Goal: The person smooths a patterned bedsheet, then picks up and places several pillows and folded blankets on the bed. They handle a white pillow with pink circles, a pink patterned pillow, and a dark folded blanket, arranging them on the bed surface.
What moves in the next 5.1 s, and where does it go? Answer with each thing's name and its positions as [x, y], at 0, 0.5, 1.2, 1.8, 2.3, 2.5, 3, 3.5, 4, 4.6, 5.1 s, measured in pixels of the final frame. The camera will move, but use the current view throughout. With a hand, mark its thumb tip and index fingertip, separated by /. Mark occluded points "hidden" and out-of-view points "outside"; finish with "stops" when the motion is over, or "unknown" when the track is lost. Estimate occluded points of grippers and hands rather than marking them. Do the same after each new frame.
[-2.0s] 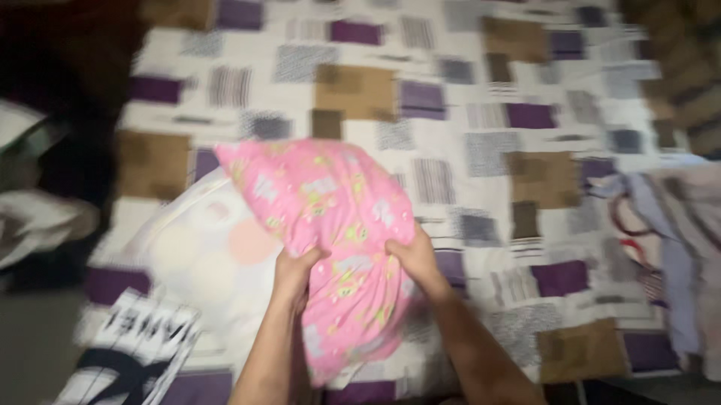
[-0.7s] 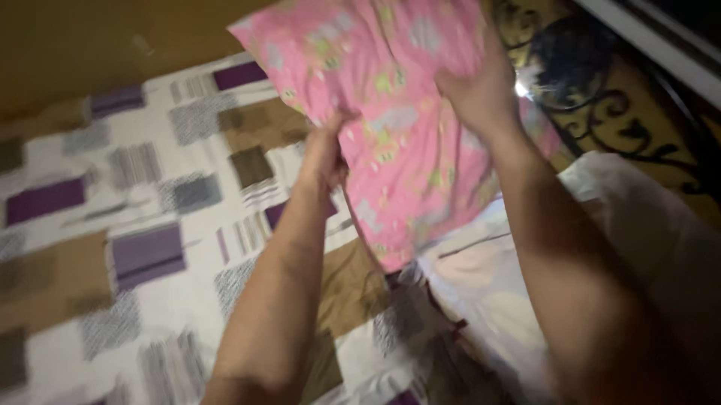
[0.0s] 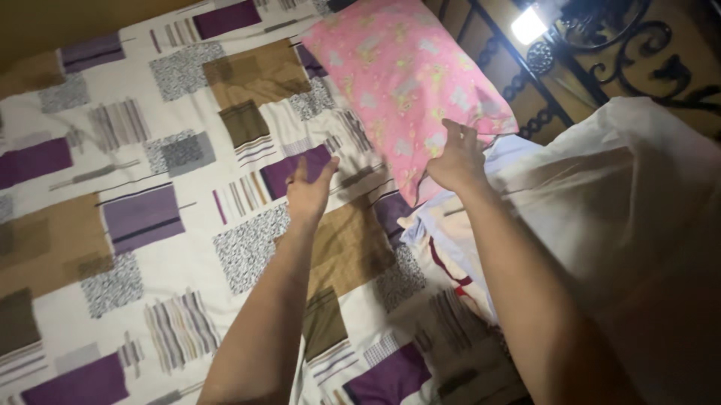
left hand: [336, 163]/[298, 158] [300, 249]/[265, 236] outside outside outside outside outside outside outside unknown
right hand: [437, 161]/[446, 119] [419, 223]/[431, 179] [290, 357]/[278, 327] outside outside outside outside outside outside outside outside

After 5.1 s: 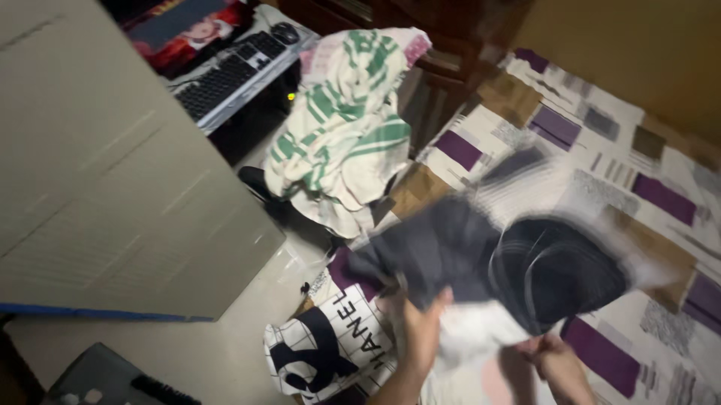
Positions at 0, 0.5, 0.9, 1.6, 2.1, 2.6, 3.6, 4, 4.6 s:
white pillow with pink circles: [484, 382] [484, 382] outside outside outside hidden outside outside outside
black, gray and white pillow: [496, 259] [479, 282] [468, 282] stops
left hand: [443, 299]/[427, 279] [402, 327]/[401, 325] [441, 390]/[432, 382] outside outside outside outside outside outside
right hand: [525, 355]/[521, 338] outside/[507, 398] [526, 392]/[571, 381] outside outside outside outside outside outside

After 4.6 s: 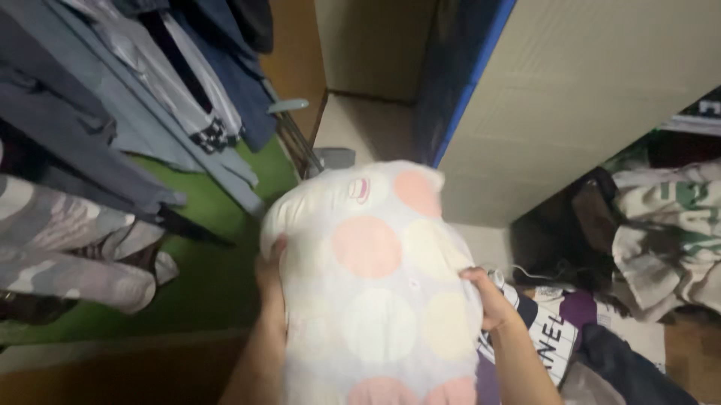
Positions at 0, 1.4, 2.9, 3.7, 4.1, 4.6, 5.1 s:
white pillow with pink circles: [374, 287] outside outside outside hidden hidden hidden
left hand: [287, 235]/[288, 241] [536, 390]/[529, 355] outside unknown
right hand: [453, 274]/[440, 273] outside unknown

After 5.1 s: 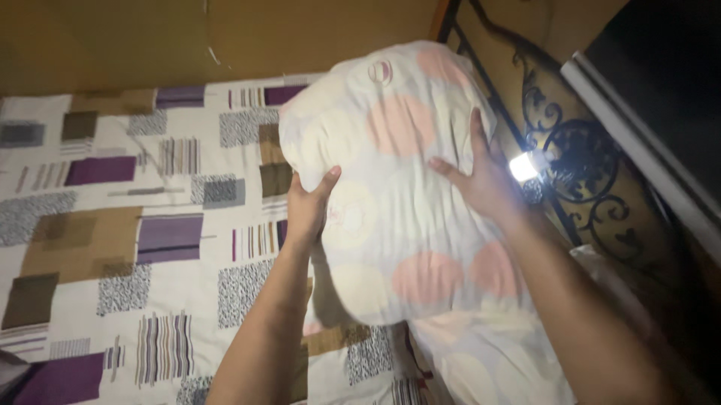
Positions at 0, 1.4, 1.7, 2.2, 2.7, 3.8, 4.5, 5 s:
white pillow with pink circles: [400, 186] [427, 171] [427, 171] [425, 175] [429, 166] [429, 166] hidden hidden
left hand: [335, 170]/[321, 156] [409, 230]/[392, 227] [394, 217]/[391, 214] [388, 232]/[368, 237] [329, 324]/[301, 302] outside outside outside
right hand: [431, 166]/[481, 108] [467, 242]/[471, 218] [475, 249]/[471, 232] [468, 250]/[464, 213] [434, 288]/[428, 249] outside outside outside

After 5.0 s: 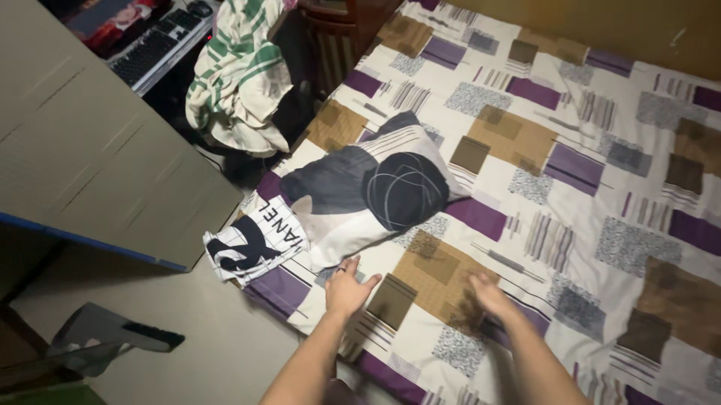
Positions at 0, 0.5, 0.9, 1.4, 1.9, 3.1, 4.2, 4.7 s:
black, gray and white pillow: [370, 194] [374, 200] [394, 210] [394, 290] [259, 293] [303, 244] [363, 161] [363, 161]
green and white striped blanket: [239, 79] [239, 79] [239, 79] [239, 79] [239, 79] [239, 79] [239, 51] [189, 24]
left hand: [379, 276]/[357, 255] [326, 197]/[304, 178] [341, 193]/[326, 187] [341, 245]/[354, 249] [166, 282]/[147, 288] [218, 236]/[216, 243] [245, 86]/[209, 50] [201, 47]/[191, 29]
right hand: [467, 279]/[474, 274] [395, 259]/[390, 247] [378, 205]/[397, 223] [420, 309]/[420, 308] [288, 305]/[290, 275] [352, 220]/[353, 213] [307, 181]/[303, 177] [282, 114]/[276, 100]

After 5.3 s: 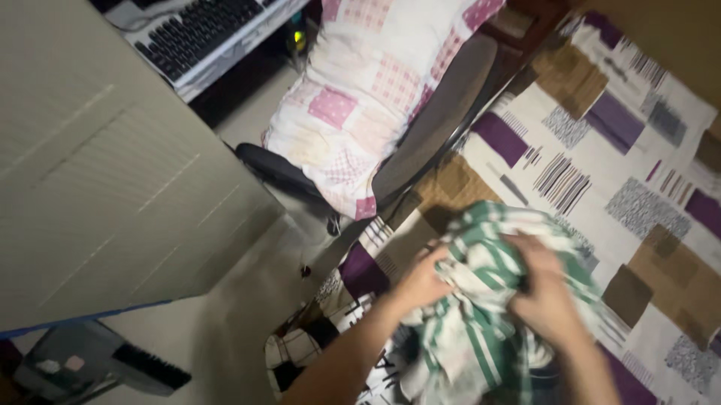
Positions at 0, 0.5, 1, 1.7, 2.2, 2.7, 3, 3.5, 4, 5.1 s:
green and white striped blanket: [496, 304] [463, 283] [408, 354] stops
pink and white patchwork pillow: [366, 90] [366, 90] [366, 81] [480, 104] [481, 241] [467, 223] [464, 229] [479, 219] stops
pink cartoon-print pillow: hidden hidden [359, 93] [359, 93] [359, 93] [359, 93] [354, 95] [318, 30] [349, 184] outside
left hand: [458, 284]/[453, 244] [361, 180]/[344, 156] [329, 109]/[321, 86] [425, 165]/[403, 142] [458, 313]/[463, 297] [364, 184]/[364, 160] [332, 134]/[330, 125] [279, 8]/outside [397, 296]/[396, 271] outside
right hand: [508, 297]/[504, 240] [440, 301]/[448, 259] [430, 293]/[448, 257] [566, 250]/[579, 181] [514, 299]/[544, 252] [451, 280]/[466, 239] [454, 281]/[467, 243] [465, 252]/[468, 232] [391, 166]/[395, 163] outside

